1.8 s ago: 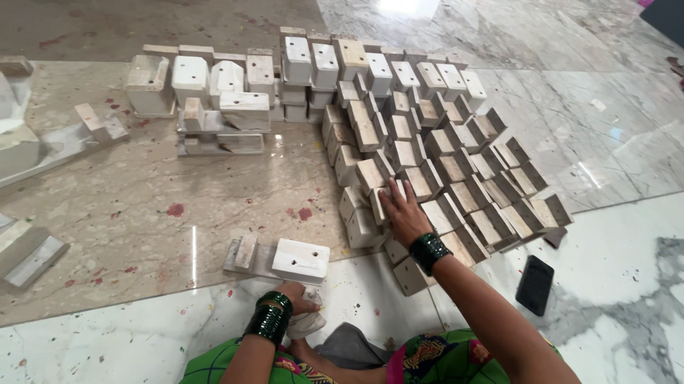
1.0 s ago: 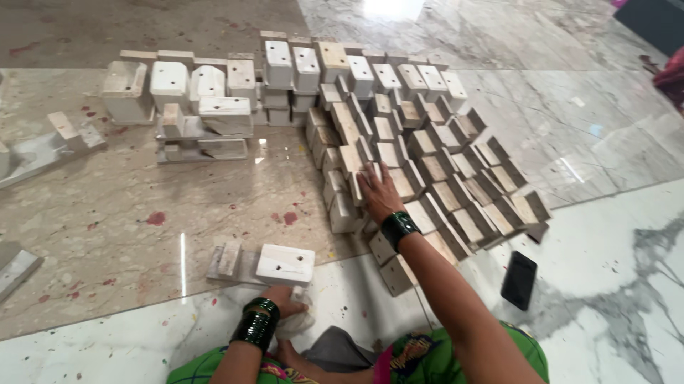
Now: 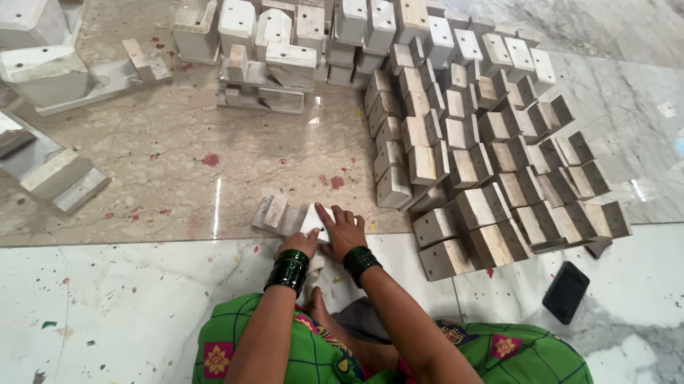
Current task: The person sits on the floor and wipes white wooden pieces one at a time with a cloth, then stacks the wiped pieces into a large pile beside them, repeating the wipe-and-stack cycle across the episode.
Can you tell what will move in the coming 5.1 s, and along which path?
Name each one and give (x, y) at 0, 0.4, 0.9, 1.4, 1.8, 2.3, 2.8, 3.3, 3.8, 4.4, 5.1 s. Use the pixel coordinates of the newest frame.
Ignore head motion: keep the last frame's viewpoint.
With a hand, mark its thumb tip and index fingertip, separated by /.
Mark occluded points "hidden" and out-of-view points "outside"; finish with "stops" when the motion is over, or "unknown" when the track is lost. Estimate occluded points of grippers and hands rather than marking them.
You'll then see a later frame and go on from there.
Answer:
white wooden piece with two blocks on a plank: (301, 220) (326, 226) (361, 258) (363, 258) (358, 252) (344, 221) (343, 231) (337, 235) (336, 234) (348, 240) (369, 259)
crumpled off-white cloth: (313, 271) (313, 271) (313, 271) (313, 271) (313, 271) (313, 271) (313, 271) (313, 271) (313, 271) (313, 271) (394, 316)
left hand: (318, 228)/(303, 238) (309, 223)/(295, 239) (325, 226)/(323, 223) (328, 241)/(311, 230) (322, 233)/(298, 222) (337, 226)/(308, 194) (350, 234)/(312, 201) (323, 217)/(291, 201) (327, 217)/(290, 201) (356, 236)/(314, 207) (371, 281)/(363, 221)
right hand: (322, 247)/(319, 202) (339, 257)/(352, 210) (370, 270)/(389, 241) (376, 272)/(401, 246) (359, 293)/(385, 248) (348, 272)/(376, 232) (347, 278)/(370, 242) (327, 296)/(332, 276) (326, 329)/(327, 317) (346, 307)/(345, 296) (396, 303)/(403, 295)

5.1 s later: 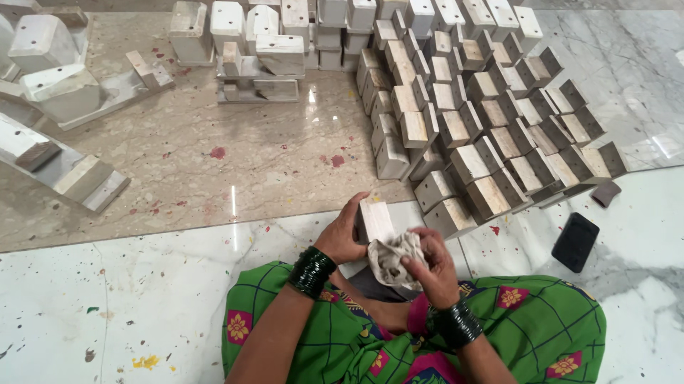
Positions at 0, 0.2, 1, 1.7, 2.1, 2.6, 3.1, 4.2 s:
white wooden piece with two blocks on a plank: (374, 224) (371, 218) (362, 226) (372, 226) (358, 226) (368, 227) (354, 216) (329, 201)
crumpled off-white cloth: (395, 260) (387, 244) (371, 200) (418, 235) (382, 206) (393, 246) (370, 239) (372, 216)
left hand: (379, 245)/(364, 190) (371, 250)/(364, 190) (367, 251)/(349, 185) (369, 252)/(359, 193) (366, 251)/(359, 197) (369, 247)/(356, 199) (359, 233)/(340, 193) (327, 195)/(296, 183)
right hand: (404, 262)/(410, 254) (382, 247)/(394, 231) (372, 220)/(367, 197) (417, 233)/(419, 212) (371, 219)/(377, 196) (396, 252)/(390, 240) (361, 227)/(361, 204) (381, 236)/(380, 214)

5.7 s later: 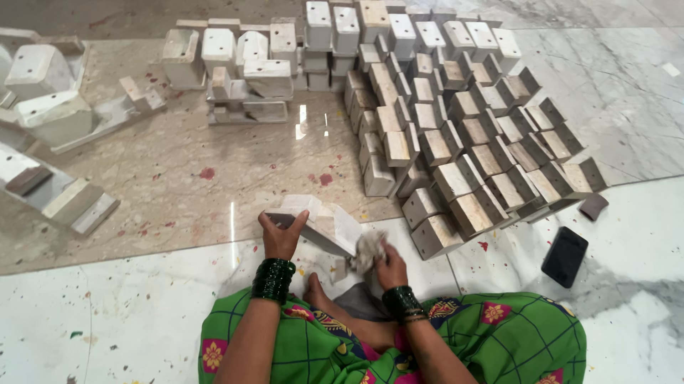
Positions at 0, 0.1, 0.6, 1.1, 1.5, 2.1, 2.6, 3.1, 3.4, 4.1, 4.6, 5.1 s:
white wooden piece with two blocks on a plank: (317, 224) (316, 223) (320, 224) (331, 233) (347, 243) (348, 249) (350, 252) (348, 257) (350, 249) (349, 247) (349, 250) (358, 244)
crumpled off-white cloth: (370, 254) (365, 233) (365, 248) (356, 223) (370, 265) (371, 261) (372, 258) (375, 271) (394, 259) (386, 241) (375, 237) (404, 236)
left hand: (307, 213)/(273, 209) (306, 211)/(272, 209) (309, 210)/(278, 207) (328, 246)/(315, 202) (342, 258)/(331, 211) (343, 263)/(337, 213) (355, 261)/(340, 213) (340, 249)/(341, 221) (336, 247)/(339, 224) (321, 250)/(331, 235) (320, 250)/(336, 237) (320, 248)/(331, 233)
right hand: (377, 255)/(381, 236) (372, 242)/(378, 221) (373, 269)/(363, 247) (361, 231)/(360, 218) (376, 258)/(376, 247) (363, 238)/(359, 231) (382, 237)/(373, 236) (382, 250)/(369, 247) (415, 241)/(401, 235) (386, 249)/(384, 234) (379, 248)/(380, 228) (406, 244)/(409, 226)

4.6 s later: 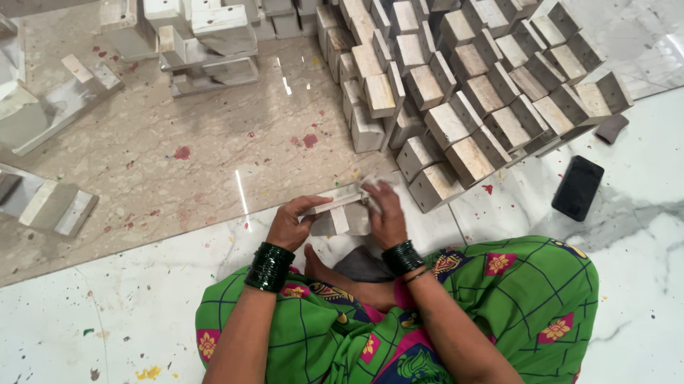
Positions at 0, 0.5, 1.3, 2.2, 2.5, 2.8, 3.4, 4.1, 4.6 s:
white wooden piece with two blocks on a plank: (344, 211) (352, 203) (343, 204) (343, 205) (353, 202) (340, 206) (343, 206) (336, 207) (355, 202)
crumpled off-white cloth: (370, 194) (402, 187) (383, 188) (375, 189) (406, 191) (365, 192) (372, 197) (364, 187) (408, 188)
left hand: (313, 216)/(328, 200) (314, 213)/(323, 196) (314, 209)/(322, 194) (312, 211)/(321, 194) (315, 209)/(320, 194) (316, 208)/(319, 195) (321, 207)/(320, 195) stops
right hand: (376, 205)/(374, 184) (404, 196)/(406, 176) (384, 202)/(381, 178) (374, 199)/(372, 181) (408, 194)/(409, 179) (368, 202)/(364, 184) (382, 198)/(378, 179) (373, 201)/(364, 180) (412, 193)/(412, 177)

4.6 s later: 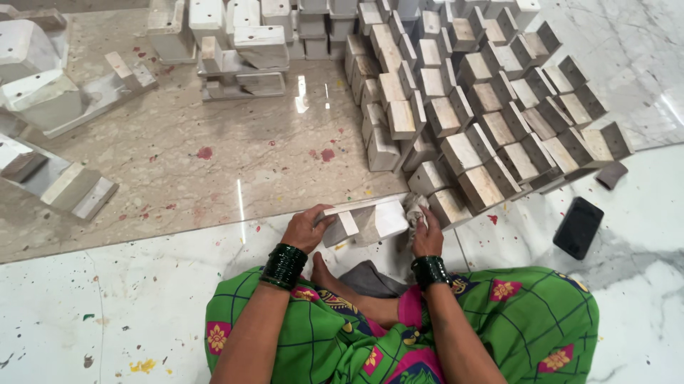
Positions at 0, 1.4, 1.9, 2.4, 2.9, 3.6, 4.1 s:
white wooden piece with two blocks on a plank: (364, 219) (363, 208) (363, 211) (360, 215) (355, 208) (351, 206) (360, 206)
crumpled off-white cloth: (416, 211) (418, 206) (348, 203) (408, 216) (395, 202) (388, 208) (395, 200)
left hand: (333, 217)/(331, 208) (330, 219)/(329, 196) (326, 219)/(324, 188) (321, 220)/(309, 185) (320, 220)/(333, 202) (312, 215)/(318, 200) (337, 223)/(346, 213)
right hand: (419, 216)/(420, 201) (425, 209)/(430, 189) (360, 228)/(348, 207) (411, 217)/(416, 199) (397, 222)/(396, 200) (395, 227)/(392, 206) (396, 219)/(396, 199)

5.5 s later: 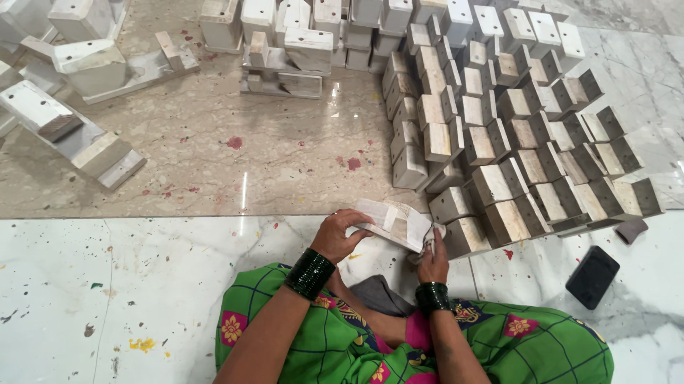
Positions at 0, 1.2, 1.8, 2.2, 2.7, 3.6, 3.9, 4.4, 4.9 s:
white wooden piece with two blocks on a plank: (391, 224) (371, 228) (375, 227) (379, 229) (381, 226) (381, 226) (373, 225) stops
crumpled off-white cloth: (430, 241) (391, 213) (412, 221) (375, 213) (424, 225) (426, 230) (394, 216) (423, 226) (370, 223)
left hand: (369, 233)/(370, 223) (351, 215)/(342, 215) (350, 209)/(341, 214) (354, 212)/(344, 215) (351, 208)/(342, 212) (350, 209)/(341, 211) (349, 210)/(340, 211) (349, 208)/(341, 208) (343, 213)/(340, 202)
right hand: (428, 244)/(434, 223) (391, 252)/(389, 223) (411, 242)/(410, 218) (379, 242)/(373, 218) (421, 244)/(421, 224) (423, 242)/(425, 223) (388, 246)/(384, 220) (419, 243)/(418, 223) (357, 259)/(355, 235)

